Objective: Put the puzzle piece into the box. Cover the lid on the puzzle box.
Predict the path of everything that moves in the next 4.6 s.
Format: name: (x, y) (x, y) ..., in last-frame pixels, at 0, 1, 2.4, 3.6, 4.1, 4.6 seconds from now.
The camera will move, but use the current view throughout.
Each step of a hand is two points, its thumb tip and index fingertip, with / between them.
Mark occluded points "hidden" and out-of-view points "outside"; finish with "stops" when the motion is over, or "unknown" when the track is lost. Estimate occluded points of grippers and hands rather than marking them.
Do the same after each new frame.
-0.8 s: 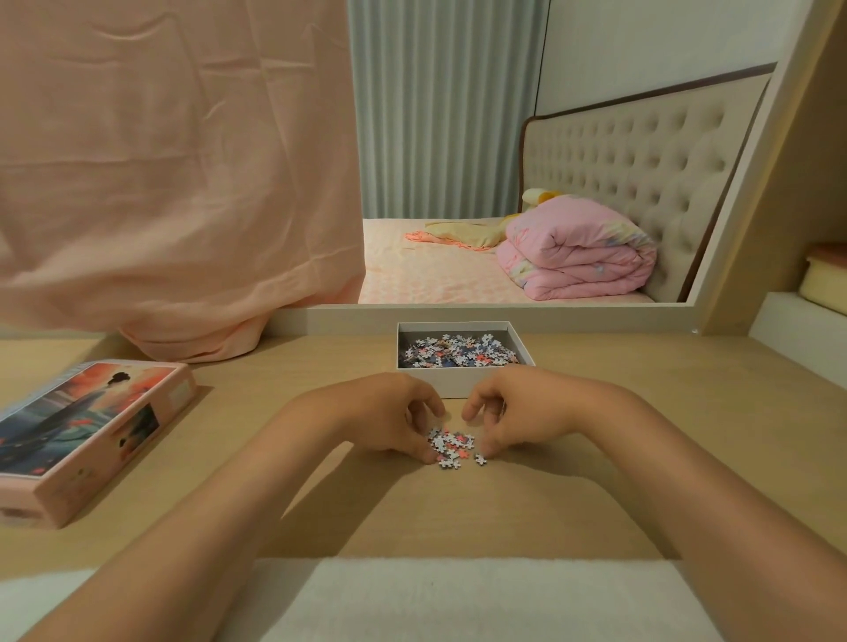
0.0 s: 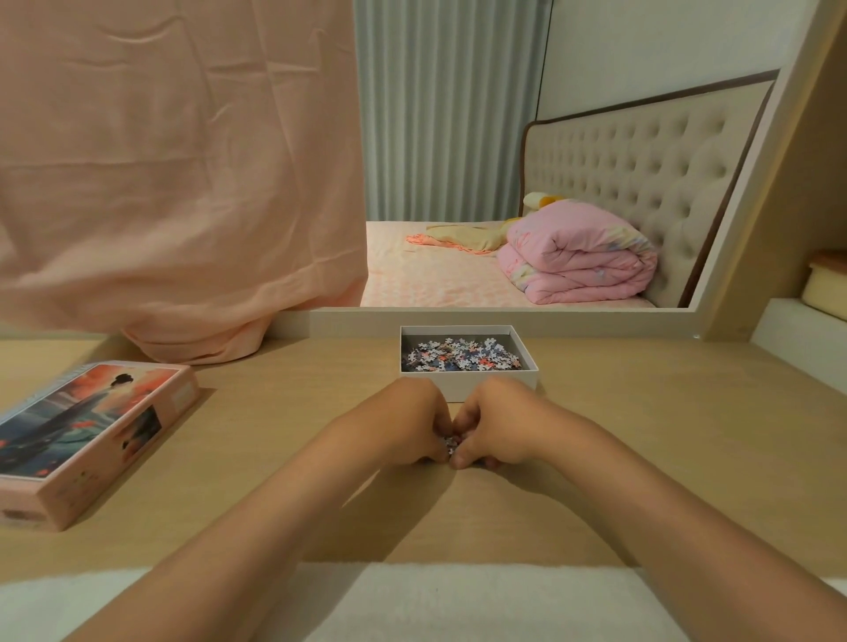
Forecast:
handful of jigsaw puzzle pieces: (453, 446) (451, 345) hidden hidden hidden hidden
pink illustrated puzzle box lid: (90, 428) (90, 428) (90, 428) (82, 417) (183, 405) (388, 317)
left hand: (447, 450)/(451, 437) (448, 349)/(451, 332) (443, 352)/(436, 329) (147, 435)/(127, 408) (201, 423)/(190, 372) (386, 336)/(369, 311)
right hand: (451, 468)/(451, 446) (464, 345)/(450, 333) (490, 358)/(491, 340) (184, 424)/(193, 363) (238, 423)/(257, 374) (426, 331)/(427, 290)

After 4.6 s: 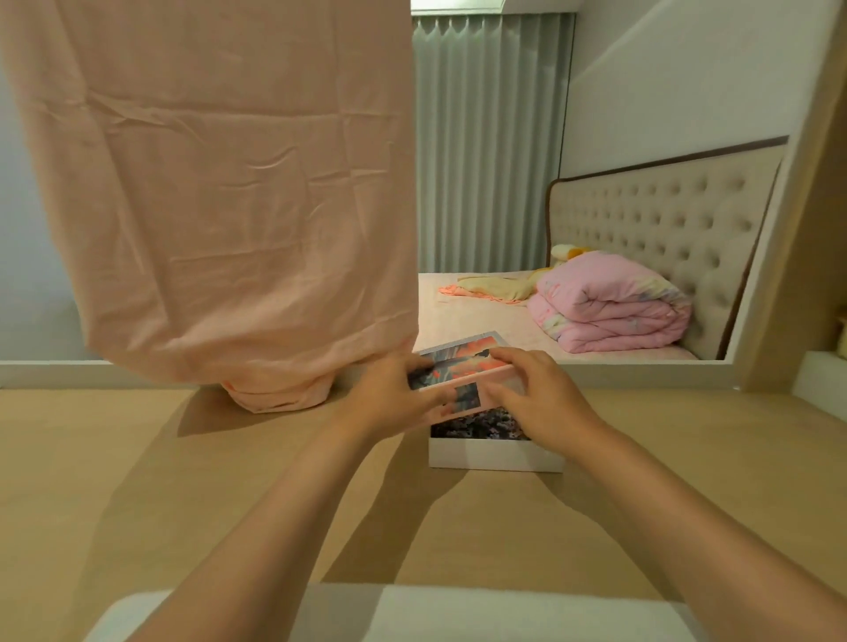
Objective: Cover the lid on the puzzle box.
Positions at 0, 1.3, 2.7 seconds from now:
pink illustrated puzzle box lid: (459, 373) (501, 406) (502, 425)
left hand: (457, 389)/(439, 367) (484, 370)/(476, 378) (461, 426)/(446, 396)
right hand: (489, 384)/(488, 349) (543, 383)/(541, 376) (533, 429)/(536, 412)

